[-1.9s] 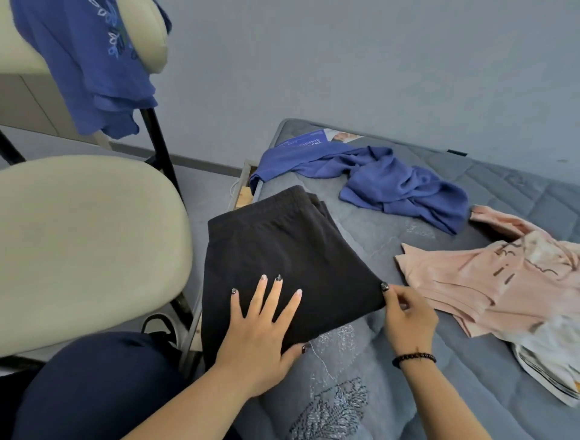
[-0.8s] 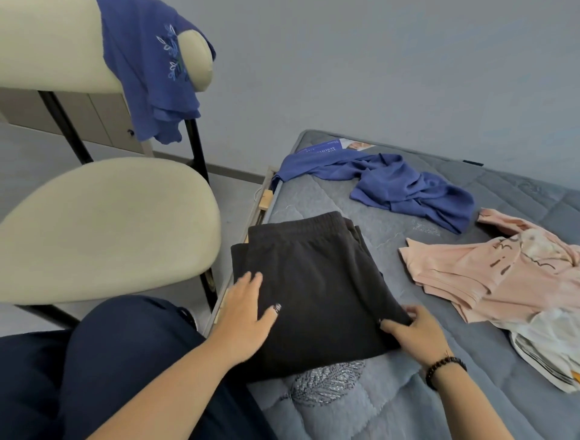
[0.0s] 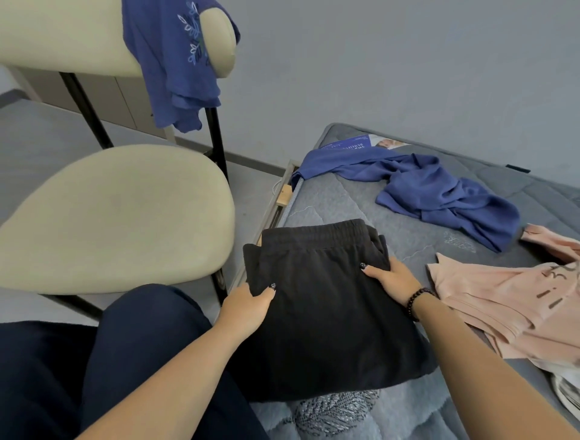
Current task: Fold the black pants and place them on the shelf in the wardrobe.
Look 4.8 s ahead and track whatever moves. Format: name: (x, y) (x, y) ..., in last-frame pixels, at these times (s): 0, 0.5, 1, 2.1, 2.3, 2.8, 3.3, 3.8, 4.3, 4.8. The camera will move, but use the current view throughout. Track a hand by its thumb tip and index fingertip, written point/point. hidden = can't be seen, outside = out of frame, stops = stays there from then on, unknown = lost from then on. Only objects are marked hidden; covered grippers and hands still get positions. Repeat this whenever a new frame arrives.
black pants: (326, 313) (301, 280) (170, 176) hidden hidden hidden hidden hidden hidden hidden
left hand: (273, 283)/(271, 293) (234, 244)/(243, 252) (138, 162)/(144, 178) unknown
right hand: (359, 265)/(363, 259) (341, 220)/(350, 210) (227, 136)/(236, 137) unknown

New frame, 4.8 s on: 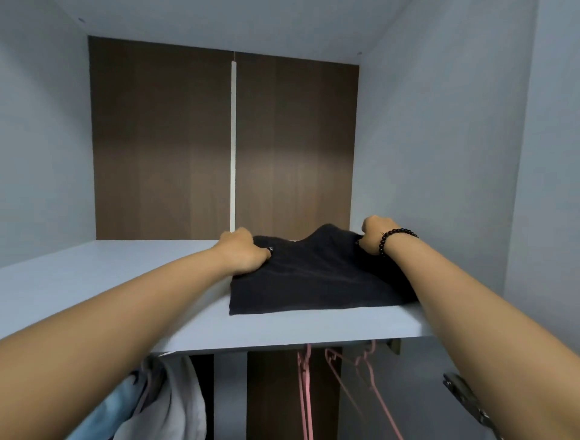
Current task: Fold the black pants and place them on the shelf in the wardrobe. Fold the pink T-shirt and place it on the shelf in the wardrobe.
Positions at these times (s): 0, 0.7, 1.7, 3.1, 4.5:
black pants: (317, 275) (332, 266) (260, 308) hidden hidden
left hand: (272, 247)/(251, 246) (323, 269)/(309, 277) outside/(353, 435) unknown
right hand: (363, 239)/(366, 238) (362, 279)/(353, 267) outside unknown

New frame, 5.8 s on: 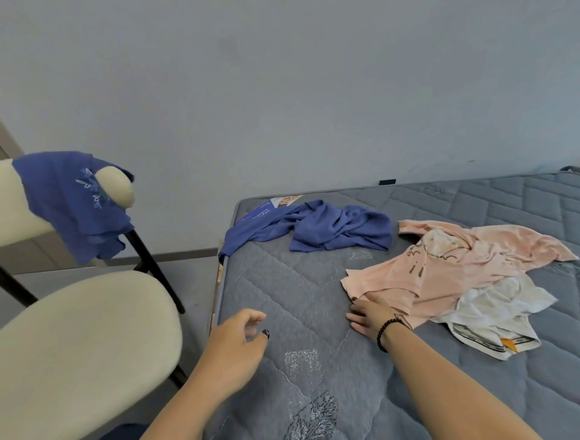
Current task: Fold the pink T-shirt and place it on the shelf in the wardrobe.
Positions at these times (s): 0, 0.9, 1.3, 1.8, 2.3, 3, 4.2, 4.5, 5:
pink T-shirt: (440, 268) (307, 258) (215, 209) (168, 123) (239, 102) (278, 159) (299, 161) (319, 304) (296, 253)
left hand: (264, 326)/(270, 313) (264, 274)/(254, 241) (148, 193)/(157, 185) outside unknown
right hand: (352, 303)/(360, 295) (224, 195)/(216, 193) (176, 30)/(164, 31) outside unknown

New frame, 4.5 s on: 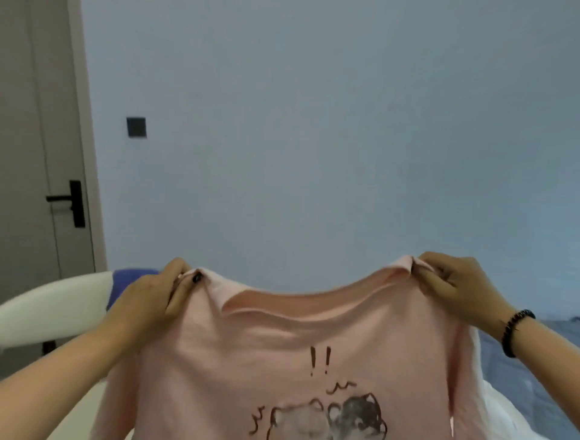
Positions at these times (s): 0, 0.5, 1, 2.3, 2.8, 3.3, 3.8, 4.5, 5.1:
pink T-shirt: (304, 386) (297, 357) (301, 393) (299, 431) (292, 427) outside (291, 432) (285, 431) (281, 439)
left hand: (196, 275)/(188, 287) (243, 294)/(234, 294) (282, 376)/(276, 366) outside outside outside outside outside outside
right hand: (416, 265)/(426, 281) (346, 288)/(356, 295) (298, 359)/(306, 345) outside outside outside outside outside outside

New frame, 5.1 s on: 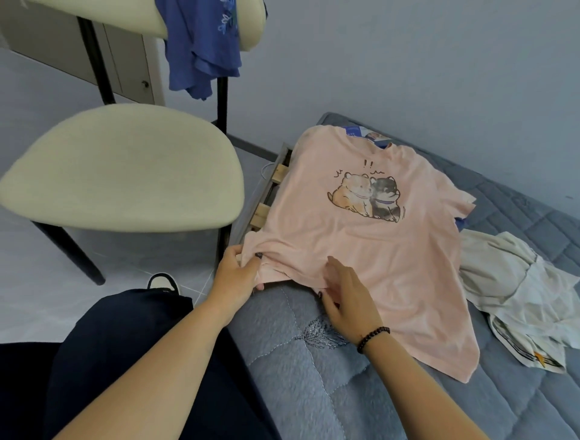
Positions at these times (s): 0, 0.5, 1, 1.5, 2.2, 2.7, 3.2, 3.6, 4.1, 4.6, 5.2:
pink T-shirt: (367, 236) (360, 248) (363, 248) (364, 251) (371, 254) (377, 252) (383, 268) (375, 272) (376, 272) (379, 273) (384, 279)
left hand: (258, 255)/(253, 249) (230, 293)/(211, 278) (234, 318)/(235, 301) (208, 323)/(214, 299) (314, 346)/(334, 305) (295, 331)/(324, 293) (282, 340)/(315, 300) (290, 354)/(311, 317) (261, 383)/(279, 375) (248, 390)/(273, 378) (297, 345)/(296, 336)
right hand: (322, 291)/(328, 257) (336, 328)/(320, 306) (319, 331)/(315, 313) (380, 352)/(369, 330) (458, 366)/(456, 350) (507, 378)/(501, 362) (527, 385)/(534, 390) (510, 428)/(503, 417) (451, 403)/(448, 381) (442, 406)/(437, 388) (438, 397)/(447, 410)

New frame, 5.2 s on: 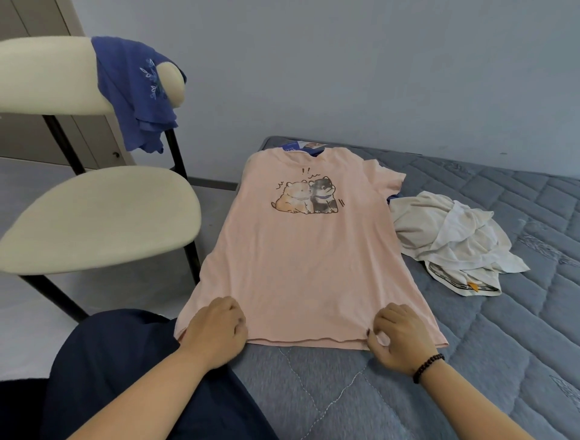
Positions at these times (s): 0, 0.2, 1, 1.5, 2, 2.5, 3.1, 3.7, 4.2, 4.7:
pink T-shirt: (306, 247) (308, 242) (297, 211) (288, 204) (294, 193) (298, 199) (300, 199) (299, 202) (299, 204) (314, 223)
left hand: (242, 314)/(247, 311) (237, 295)/(229, 272) (235, 207)/(245, 214) (232, 202)/(237, 199) (253, 192)/(266, 174) (258, 179)/(248, 163) (250, 156)/(247, 159) (251, 169)/(252, 162) (266, 183)/(268, 169) (320, 184)/(311, 169)
right hand: (370, 329)/(381, 339) (324, 277)/(326, 274) (246, 183)/(259, 169) (246, 179)/(259, 165) (279, 162)/(275, 165) (278, 162)/(279, 160) (259, 176)/(278, 171) (271, 165)/(286, 166) (299, 175)/(303, 171) (366, 187)/(373, 190)

